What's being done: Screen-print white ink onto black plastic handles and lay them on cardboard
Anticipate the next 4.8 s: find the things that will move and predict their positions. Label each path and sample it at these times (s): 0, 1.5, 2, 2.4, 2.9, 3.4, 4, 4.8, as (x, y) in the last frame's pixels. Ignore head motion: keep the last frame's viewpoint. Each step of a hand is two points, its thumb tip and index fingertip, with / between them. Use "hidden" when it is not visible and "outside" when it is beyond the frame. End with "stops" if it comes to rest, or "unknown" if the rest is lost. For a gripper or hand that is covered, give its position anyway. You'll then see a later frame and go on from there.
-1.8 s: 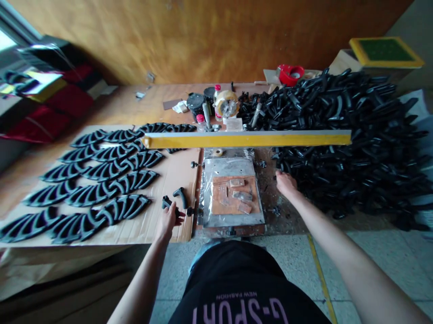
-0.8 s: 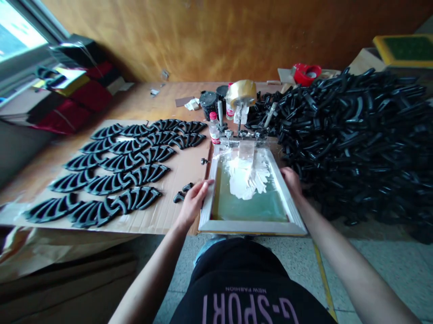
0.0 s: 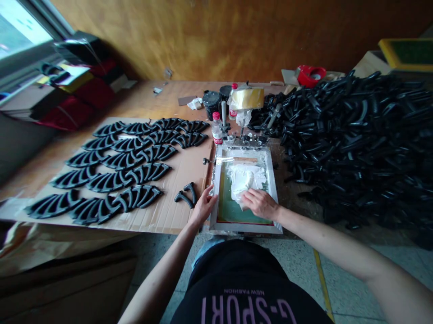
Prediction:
hinged screen-printing frame: (245, 190) (282, 141) (282, 141) (254, 180) (245, 190) (245, 191) (281, 134) (284, 144)
ink-covered squeegee: (244, 184) (250, 123) (250, 123) (250, 123) (242, 180) (243, 186) (246, 157) (250, 124)
black plastic handle: hidden (292, 178) (260, 185) hidden hidden hidden (248, 189) (172, 214)
left hand: (217, 196)/(214, 187) (179, 200)/(185, 209) (192, 168)/(196, 174) (201, 164)/(213, 166) (218, 194)/(215, 186) (218, 194)/(215, 187) (196, 138)/(211, 138) (181, 208)/(181, 217)
right hand: (247, 199)/(244, 200) (295, 183)/(289, 180) (267, 185)/(263, 183) (260, 189)/(259, 190) (245, 183)/(243, 184) (248, 200)/(244, 200) (260, 179)/(265, 180) (294, 180)/(293, 174)

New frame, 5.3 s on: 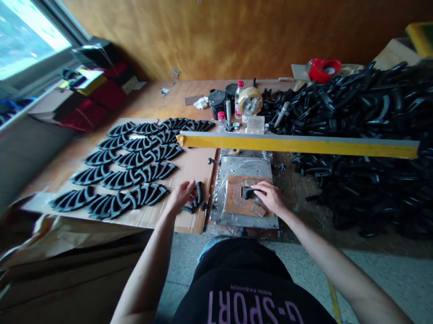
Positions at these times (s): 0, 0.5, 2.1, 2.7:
hinged screen-printing frame: (291, 146) (257, 190) (283, 160) (268, 143)
black plastic handle: (252, 191) hidden (250, 193) (191, 207)
left hand: (196, 181)/(196, 187) (209, 177)/(217, 175) (194, 144)/(212, 146) (202, 203)/(209, 208)
right hand: (258, 190)/(253, 188) (283, 171)/(278, 166) unknown

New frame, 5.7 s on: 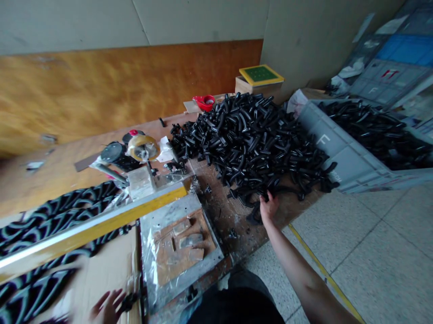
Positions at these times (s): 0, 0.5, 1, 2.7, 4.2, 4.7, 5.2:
hinged screen-printing frame: (101, 225) (101, 225) (101, 225) (167, 240) (161, 244) (158, 184) (158, 184)
black plastic handle: hidden hidden (264, 194) hidden hidden (156, 259) (99, 295)
left hand: (119, 296)/(112, 293) (125, 297)/(118, 299) (109, 305)/(105, 305) (56, 295)/(95, 270) (34, 298)/(91, 265) (140, 270)/(163, 263) (117, 291)/(111, 298)
right hand: (262, 196)/(268, 191) (255, 200)/(255, 191) (261, 198)/(267, 193) (217, 201)/(216, 196) (179, 182)/(182, 174) (170, 255)/(175, 252) (231, 210)/(230, 203)

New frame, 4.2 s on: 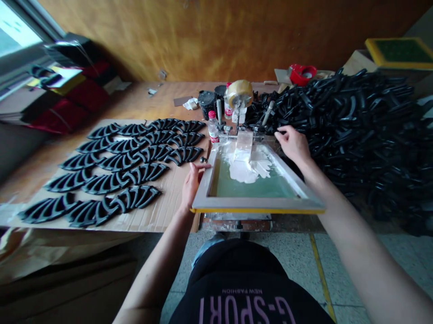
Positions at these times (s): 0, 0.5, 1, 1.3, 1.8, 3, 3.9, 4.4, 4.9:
hinged screen-printing frame: (250, 178) (257, 134) (257, 134) (262, 130) (245, 185) (244, 186) (276, 131) (276, 131) (248, 185)
ink-covered squeegee: (244, 146) (244, 146) (244, 146) (244, 146) (244, 146) (240, 160) hidden hidden (244, 151)
black plastic handle: hidden (235, 187) (189, 189) (189, 193) stops
black plastic handle: hidden hidden (290, 185) (244, 187) hidden hidden (183, 190) (181, 195) (181, 195)
left hand: (195, 164)/(210, 166) (232, 187)/(238, 193) (195, 194)/(190, 196) (191, 138)/(201, 144) (210, 193)/(210, 185) (210, 191)/(208, 181) (191, 189)/(191, 196) (194, 171)/(192, 177) (208, 180)/(213, 178)
right hand: (272, 140)/(273, 135) (240, 192)/(242, 192) (292, 189)/(291, 183) (248, 188)/(241, 186) (279, 175)/(274, 172) (243, 165)/(240, 153) (278, 192)/(269, 196) (263, 188)/(257, 180) (273, 171)/(267, 170)

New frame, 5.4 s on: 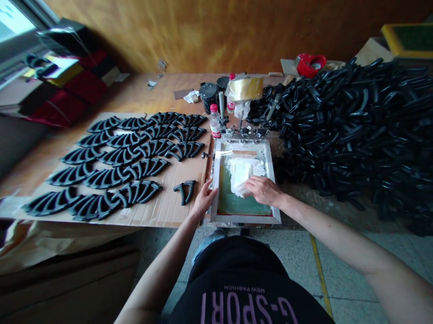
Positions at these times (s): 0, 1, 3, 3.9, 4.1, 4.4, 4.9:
hinged screen-printing frame: (244, 181) (280, 133) (244, 181) (252, 178) (281, 134) (281, 128) (281, 128)
ink-covered squeegee: (241, 176) (248, 116) (240, 169) (246, 113) stops
black plastic handle: hidden hidden hidden hidden (247, 183) (244, 180) (166, 205)
left hand: (217, 189)/(212, 181) (193, 128)/(207, 133) (218, 193)/(212, 180) (201, 168)/(212, 171) (188, 129)/(207, 130) (238, 185)/(240, 188) (173, 200)/(179, 212)
right hand: (251, 186)/(246, 189) (262, 171)/(267, 171) (246, 173)/(244, 173) (267, 132)/(269, 120) (275, 152)/(277, 155) (247, 185)/(249, 187) (288, 178)/(282, 177)

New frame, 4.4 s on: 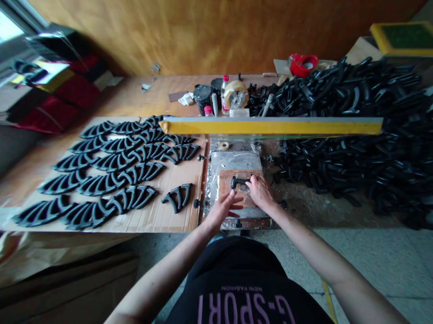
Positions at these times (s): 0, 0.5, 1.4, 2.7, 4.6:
hinged screen-printing frame: (271, 129) (271, 129) (247, 182) (251, 175) (246, 183)
black plastic handle: (239, 182) (162, 210) stops
black plastic handle: hidden (282, 174) hidden hidden (159, 213)
left hand: (234, 187)/(237, 189) (170, 204)/(176, 216) (201, 178)/(209, 176) (190, 164)/(206, 167) (201, 177)/(209, 176)
right hand: (244, 186)/(246, 188) (285, 177)/(279, 176) (271, 166)/(269, 165) (272, 137)/(270, 133) (272, 164)/(266, 159)

